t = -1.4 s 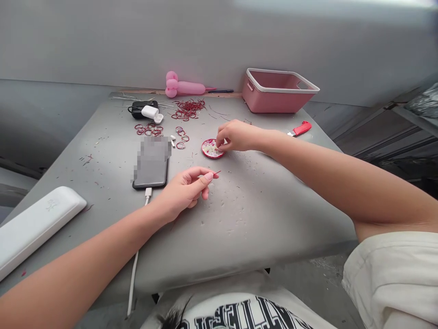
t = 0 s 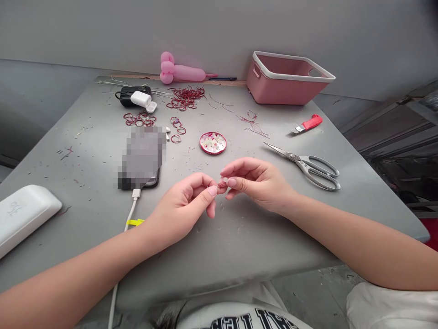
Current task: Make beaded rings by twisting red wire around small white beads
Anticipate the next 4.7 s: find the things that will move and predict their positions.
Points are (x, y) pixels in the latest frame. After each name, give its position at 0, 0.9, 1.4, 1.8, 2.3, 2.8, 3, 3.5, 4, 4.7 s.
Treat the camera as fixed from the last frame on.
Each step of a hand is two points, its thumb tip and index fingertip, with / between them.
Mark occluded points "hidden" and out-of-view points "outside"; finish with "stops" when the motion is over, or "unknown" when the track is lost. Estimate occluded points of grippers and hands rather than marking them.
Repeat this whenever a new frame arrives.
small white bead: (226, 182) (224, 186) hidden hidden hidden (223, 190) (220, 197) (220, 194) hidden hidden
left hand: (218, 187)/(218, 197) (217, 189)/(217, 200) (217, 193)/(216, 204) (214, 191)/(218, 201) (216, 188)/(213, 189) (218, 194)/(217, 199) (220, 197)/(220, 202) (218, 194)/(216, 196) (215, 191)/(213, 204) (220, 190)/(214, 207)
right hand: (226, 184)/(224, 178) (226, 188)/(224, 185) (224, 196)/(220, 192) (223, 195)/(218, 196) (234, 178)/(230, 178) (228, 192)/(222, 196) (228, 194)/(222, 202) (224, 195)/(227, 198) (232, 191)/(222, 194) (226, 196)/(222, 200)

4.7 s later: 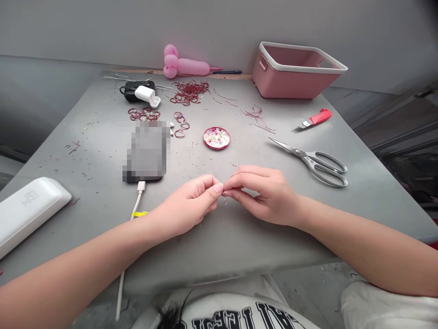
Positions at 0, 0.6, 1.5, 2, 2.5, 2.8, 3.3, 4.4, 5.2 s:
thin red wire strands: (222, 190) (212, 177) (221, 181) (224, 181) (227, 186) (229, 187) (230, 189) (228, 190) (225, 187)
small white bead: hidden (235, 164) (240, 165) (229, 179) (230, 185) (232, 186) hidden hidden (232, 163)
left hand: (223, 184)/(217, 201) (211, 176)/(212, 188) (220, 182)/(225, 188) (223, 182)/(223, 192) (227, 185)/(226, 191) (228, 188)/(226, 192) (230, 189)/(226, 196) (228, 190)/(225, 197) (222, 190)/(225, 196)
right hand: (229, 190)/(225, 194) (241, 159)/(238, 160) (244, 164)/(243, 173) (237, 179)/(230, 184) (235, 185)/(232, 189) (234, 186)/(232, 190) (235, 188)/(231, 192) (232, 188)/(232, 193) (238, 166)/(233, 168)

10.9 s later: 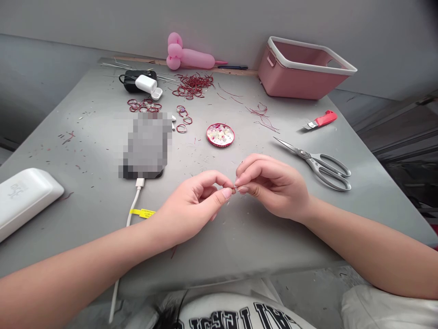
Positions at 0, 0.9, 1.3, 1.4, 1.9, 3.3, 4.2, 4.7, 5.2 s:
thin red wire strands: (233, 189) (227, 195) (229, 175) (230, 177) (231, 184) (230, 196) (228, 178) (228, 157) (230, 156)
small white bead: (236, 188) (227, 182) (223, 179) (224, 181) (227, 186) (239, 183) (238, 174) (249, 158) (250, 153)
left hand: (231, 191)/(232, 195) (222, 191)/(227, 190) (222, 178)/(222, 190) (223, 181)/(222, 195) (227, 186)/(224, 200) (236, 189)/(233, 198) (216, 179)/(218, 184) (212, 173)/(214, 165) (216, 162)/(208, 164)
right hand: (239, 185)/(240, 191) (233, 195)/(229, 201) (249, 166)/(248, 173) (248, 167)/(246, 175) (238, 184)/(233, 188) (245, 178)/(245, 183) (245, 173)/(245, 177) (256, 160)/(257, 164) (256, 156)/(256, 158)

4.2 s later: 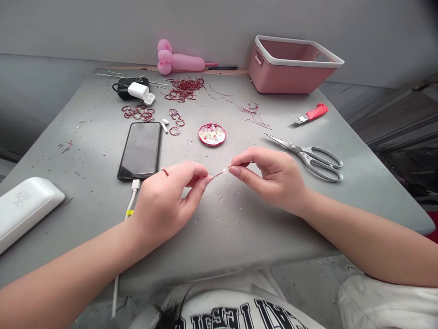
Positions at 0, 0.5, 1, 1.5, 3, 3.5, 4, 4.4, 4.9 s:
thin red wire strands: (216, 175) (214, 156) (216, 154) (219, 163) (223, 171) (221, 171) (221, 173) (222, 176) (227, 178)
small white bead: (225, 171) (234, 155) (235, 151) (233, 161) (216, 175) (215, 174) (214, 175) (216, 177) (221, 179)
left hand: (204, 177)/(206, 181) (201, 172)/(201, 164) (203, 162)/(197, 163) (209, 171)/(217, 166) (221, 183)/(218, 176) (221, 179)/(216, 180) (218, 177)/(216, 178) (219, 179)/(215, 181) (224, 181)/(218, 185)
right hand: (232, 170)/(232, 174) (241, 157)/(242, 161) (241, 153)/(241, 155) (240, 159)/(240, 165) (235, 168)/(237, 171) (237, 166)/(242, 175) (230, 180)/(221, 182) (240, 171)/(238, 171) (244, 174)/(243, 185)

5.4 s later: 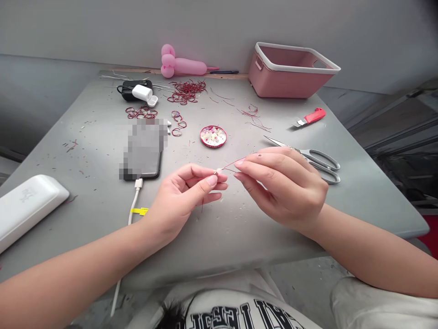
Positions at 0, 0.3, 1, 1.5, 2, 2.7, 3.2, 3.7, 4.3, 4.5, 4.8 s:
thin red wire strands: (224, 168) (234, 179) (226, 175) (222, 180) (224, 183) (229, 180) (226, 173) (221, 179) (206, 179) (210, 175) (214, 178)
small white bead: (219, 171) (230, 183) (221, 177) (223, 180) (226, 182) (227, 182) (225, 177) (222, 180) (206, 176) hidden hidden
left hand: (220, 177)/(218, 179) (231, 192)/(226, 194) (220, 182)/(217, 186) (220, 184)/(217, 189) (224, 187)/(219, 192) (229, 192)/(223, 189) (223, 191)/(228, 184) (220, 179)/(221, 179) (213, 173)/(207, 180) (216, 176)/(211, 179) (224, 187)/(216, 183)
right hand: (241, 172)/(238, 179) (243, 179)/(239, 187) (243, 175)/(243, 168) (246, 171)/(242, 180) (250, 171)/(247, 182) (223, 203)/(232, 176) (227, 186)/(230, 168) (232, 191)/(225, 177) (232, 191)/(223, 189) (235, 189)/(227, 191) (239, 183)/(227, 190)

